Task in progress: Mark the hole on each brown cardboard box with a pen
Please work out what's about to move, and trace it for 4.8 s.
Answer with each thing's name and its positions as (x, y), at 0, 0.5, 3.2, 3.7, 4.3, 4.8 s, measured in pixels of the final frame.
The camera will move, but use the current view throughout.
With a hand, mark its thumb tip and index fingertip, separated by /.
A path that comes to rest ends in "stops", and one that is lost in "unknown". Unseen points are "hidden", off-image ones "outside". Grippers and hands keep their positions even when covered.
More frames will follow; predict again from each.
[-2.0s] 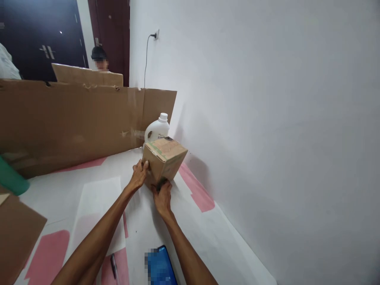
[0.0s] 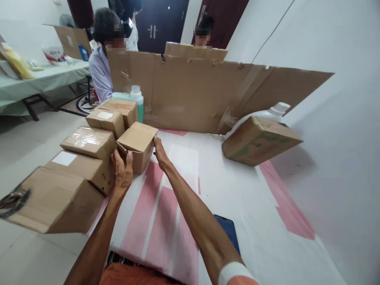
plain cardboard box with torn corner: (137, 146) (160, 192) (174, 243) (156, 232) (141, 246) (153, 223)
left hand: (131, 152)/(120, 145) (163, 225)/(154, 210) outside/(147, 224) (132, 275)/(137, 222) (122, 227)/(132, 226) unknown
right hand: (156, 135)/(150, 136) (184, 185)/(171, 183) unknown

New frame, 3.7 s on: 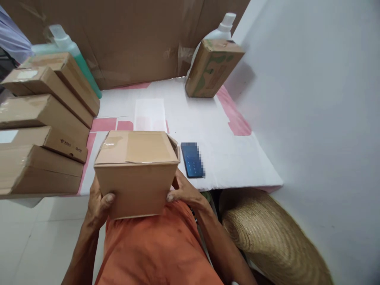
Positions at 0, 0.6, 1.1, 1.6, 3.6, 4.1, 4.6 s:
plain cardboard box with torn corner: (138, 173) (129, 186) (128, 168) (110, 172) (130, 184) (108, 169) (121, 148)
left hand: (109, 192)/(112, 167) (95, 171)/(109, 171) unknown
right hand: (163, 201)/(153, 159) (152, 191)/(152, 159) (148, 173)/(147, 142) (158, 154)/(139, 156) (155, 149)/(153, 159) (149, 159)/(156, 141) (153, 149)/(149, 157)

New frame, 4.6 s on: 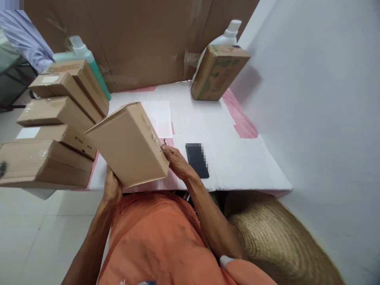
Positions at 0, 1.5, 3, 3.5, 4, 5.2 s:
plain cardboard box with torn corner: (129, 145) (126, 155) (131, 203) (134, 200) (134, 203) (133, 203)
clear pen with black grip: (165, 142) (165, 142) (165, 142) (170, 146) (173, 162) (190, 144)
left hand: (113, 158)/(123, 152) (95, 176)/(124, 172) (128, 171)/(122, 166) (133, 167)/(128, 163) (123, 169)/(130, 163) (134, 170)/(130, 166)
right hand: (160, 146)/(155, 155) (147, 164)/(151, 133) (155, 150)/(154, 151) (171, 159)/(172, 161) (144, 170)/(146, 170) (169, 153)/(170, 158)

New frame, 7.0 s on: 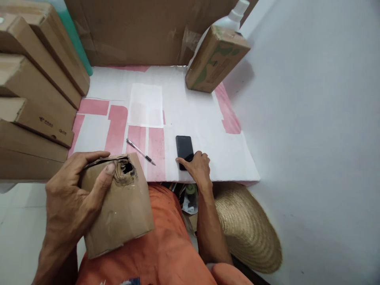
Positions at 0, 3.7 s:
plain cardboard box with torn corner: (118, 204) (189, 113)
left hand: (111, 164)/(108, 156) (172, 104)/(166, 98)
right hand: (179, 157)/(193, 154) (234, 119)/(224, 116)

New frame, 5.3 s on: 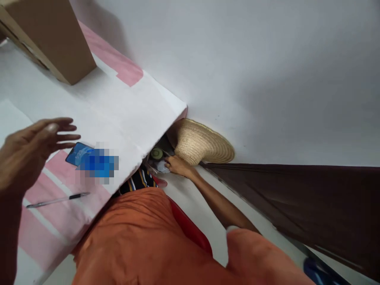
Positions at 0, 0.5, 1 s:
bottle with green lid: (157, 154) (162, 155) (167, 155)
left hand: (62, 122)/(72, 122) (48, 163)/(61, 161) (68, 180)/(74, 172)
right hand: (159, 159)/(162, 158) (153, 147)/(156, 143) (166, 163)/(167, 151)

